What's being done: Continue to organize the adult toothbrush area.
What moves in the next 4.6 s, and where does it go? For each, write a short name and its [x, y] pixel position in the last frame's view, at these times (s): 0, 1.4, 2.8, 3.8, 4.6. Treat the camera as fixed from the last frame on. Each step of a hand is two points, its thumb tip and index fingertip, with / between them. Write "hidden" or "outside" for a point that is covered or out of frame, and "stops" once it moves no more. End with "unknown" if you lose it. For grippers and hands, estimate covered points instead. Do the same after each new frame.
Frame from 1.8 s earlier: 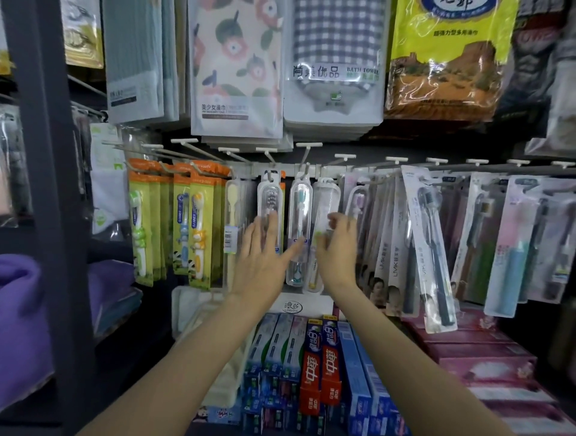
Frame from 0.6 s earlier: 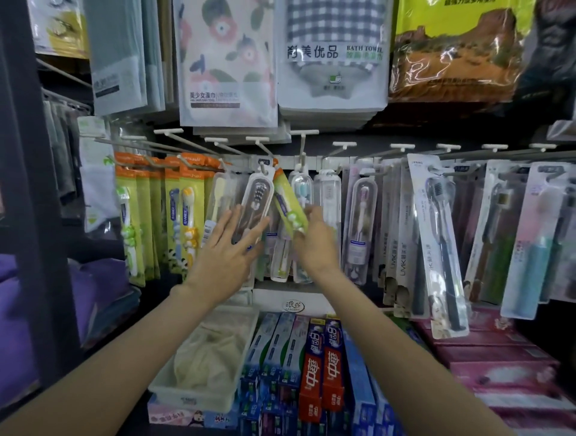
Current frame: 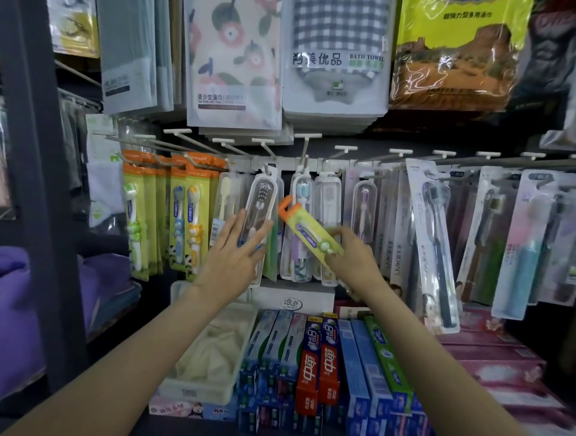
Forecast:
yellow-green children's toothbrush pack: [313, 238] [130, 218] stops
black-bristle toothbrush in clear case with blue label: [258, 220] [258, 223] [245, 221] [252, 222] [268, 236]
green toothbrush on pink card: hidden hidden [274, 218] [318, 214] [377, 280]
left hand: [242, 267]/[252, 245] [134, 284]/[153, 252] [238, 255]/[242, 242] [261, 261]/[271, 237] [374, 246]/[371, 237]
right hand: [326, 253]/[325, 234] [214, 230]/[214, 207] [272, 242]/[274, 235] [329, 215]/[316, 204] [406, 294]/[404, 253]

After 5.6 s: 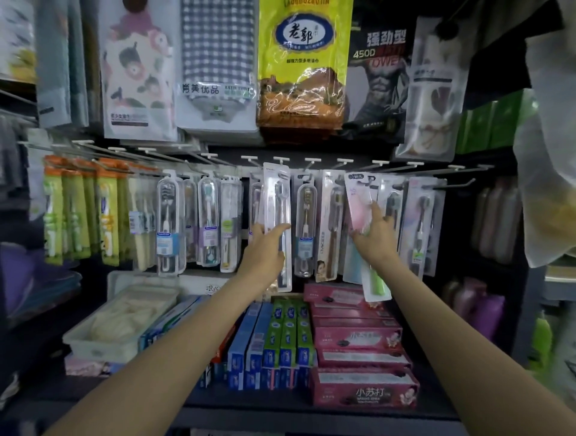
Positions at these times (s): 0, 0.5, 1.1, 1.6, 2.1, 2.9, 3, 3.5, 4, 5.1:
black-bristle toothbrush in clear case with blue label: [168, 225] [168, 225] [169, 218] [161, 213] [156, 209] [133, 214] [119, 217] [130, 225] [164, 222] [172, 216]
white toothbrush in clear case with green label: hidden hidden hidden [177, 222] [187, 218] [178, 222] [170, 220] [210, 237] [208, 240] [213, 231]
left hand: [275, 247]/[286, 218] [262, 241]/[270, 214] [171, 230]/[178, 201] [161, 221]/[172, 191] [150, 223]/[163, 190] [137, 219]/[140, 183] [123, 223]/[124, 187] [132, 224]/[137, 187] [165, 220]/[170, 187] [189, 234]/[189, 203]
right hand: [354, 228]/[372, 198] [346, 223]/[355, 203] [192, 232]/[192, 221] [167, 230]/[178, 218] [191, 230]/[199, 211] [180, 232]/[185, 217] [175, 231]/[178, 215] [213, 246]/[221, 234] [211, 250]/[218, 237] [219, 238]/[226, 219]

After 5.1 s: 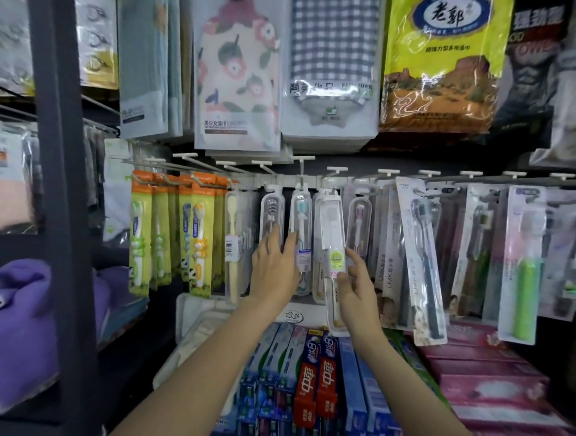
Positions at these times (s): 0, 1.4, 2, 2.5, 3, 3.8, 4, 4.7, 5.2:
white toothbrush in clear case with green label: [334, 261] [324, 245] stops
purple toothbrush in clear case: [358, 232] [354, 253] [331, 242] [313, 248] [294, 241] stops
dark toothbrush on lilac card: hidden [342, 328] [342, 328] [342, 328] [342, 328] [348, 285] [335, 286] [356, 329] outside
left hand: [294, 261]/[293, 223] [288, 281]/[290, 246] [281, 276]/[280, 240] [264, 282]/[273, 249] [260, 299]/[268, 268] [295, 316]/[301, 290] [342, 285]/[333, 269] [330, 290]/[340, 278] [412, 289]/[434, 288]
right hand: [340, 269]/[343, 244] [342, 253]/[362, 243] [314, 247]/[332, 225] [299, 244]/[311, 230] [303, 278]/[318, 269] [339, 328]/[346, 299] [330, 336]/[324, 292] [356, 322]/[357, 299] [546, 334]/[573, 312]

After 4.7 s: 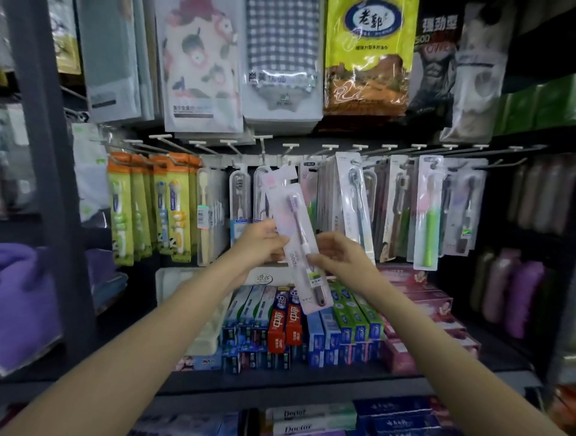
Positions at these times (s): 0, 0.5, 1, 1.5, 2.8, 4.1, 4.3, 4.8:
dark toothbrush on lilac card: [302, 247] [455, 244] [504, 229] [492, 220] [482, 204] [472, 209] stops
left hand: [289, 237]/[296, 228] [347, 231]/[361, 228] [430, 240]/[440, 221] [428, 236]/[440, 224] [414, 243]/[428, 227] [331, 257]/[335, 250] [312, 254]/[316, 249] [279, 245]/[286, 231]
right hand: [308, 257]/[309, 242] [436, 255]/[453, 240] [497, 237]/[509, 214] [494, 231]/[490, 204] [453, 223]/[461, 211] [364, 231]/[369, 220] [362, 237]/[367, 229] [308, 221]/[308, 205]

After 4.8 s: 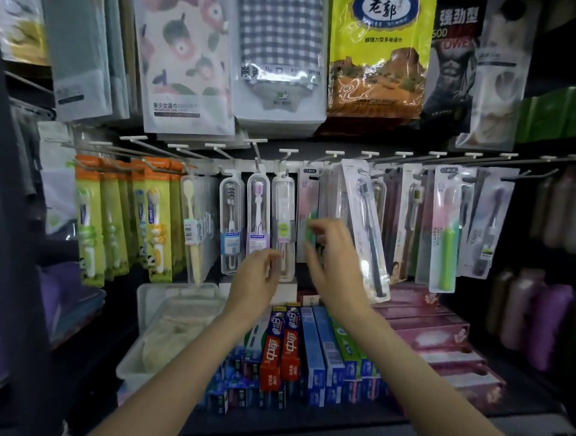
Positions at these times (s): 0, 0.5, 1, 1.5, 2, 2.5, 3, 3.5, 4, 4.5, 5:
green toothbrush on pink card: [309, 211] [307, 209] [307, 213] [300, 225] [254, 299] [309, 269] [458, 248] [474, 236] [475, 234] stops
gray-blue toothbrush on white card: [366, 231] [366, 231] [366, 231] [366, 231] [366, 231] [366, 231] [372, 232] [369, 230] [380, 231] [352, 219] [333, 210]
left hand: [274, 266]/[282, 250] [242, 269]/[255, 248] [243, 270]/[255, 247] [298, 254]/[300, 243] [248, 317]/[254, 309] [293, 296]/[292, 282] [372, 236]/[339, 203] [362, 239]/[336, 220] [361, 246]/[353, 241] [319, 217]/[325, 208] [303, 200]/[306, 205]
right hand: [307, 241]/[308, 222] [299, 220]/[316, 207] [292, 225]/[307, 220] [284, 227]/[309, 219] [279, 306]/[283, 297] [301, 279]/[304, 267] [440, 239]/[449, 212] [454, 228]/[461, 211] [450, 232]/[475, 208] [367, 242]/[374, 223] [361, 269]/[370, 249]

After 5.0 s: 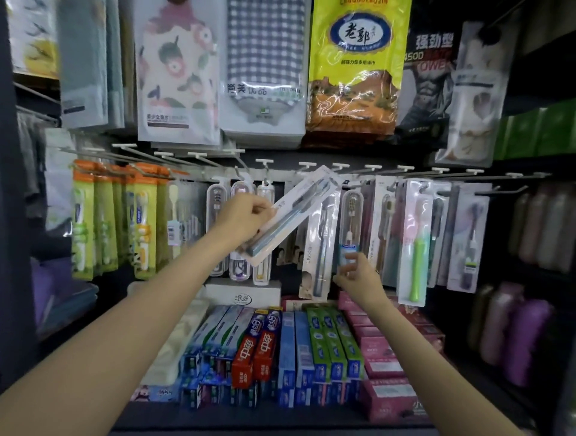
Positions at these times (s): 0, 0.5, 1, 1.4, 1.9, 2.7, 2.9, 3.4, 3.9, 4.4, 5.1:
gray-blue toothbrush on white card: [290, 216] [321, 234] [338, 235] [342, 237] [344, 239] [325, 210] [325, 210] [325, 210] [325, 210] [340, 237] [336, 232]
brown toothbrush on white card: [382, 229] [382, 229] [379, 232] [380, 239] [407, 240] [302, 243] [294, 233] [288, 231] [302, 225] stops
brown-bristle toothbrush in clear case with blue label: [349, 234] [349, 234] [349, 234] [349, 234] [349, 234] [349, 234] [349, 234] [349, 234] [349, 234] [352, 238] [373, 244]
left hand: [274, 206]/[278, 211] [303, 246]/[300, 243] [312, 249]/[309, 250] [326, 252]/[322, 254] [322, 255]/[322, 252] [276, 272]/[274, 263] [251, 273]/[250, 265] [251, 272]/[253, 265] [265, 240]/[268, 234] [326, 256]/[317, 247] [312, 253]/[308, 249]
right hand: [333, 274]/[344, 256] [359, 266]/[362, 255] [368, 270]/[387, 262] [370, 257]/[386, 235] [419, 258]/[419, 232] [321, 269]/[316, 230] [301, 246]/[308, 215] [290, 250]/[303, 220] [311, 254]/[307, 234] [356, 263]/[363, 250] [377, 252]/[374, 236]

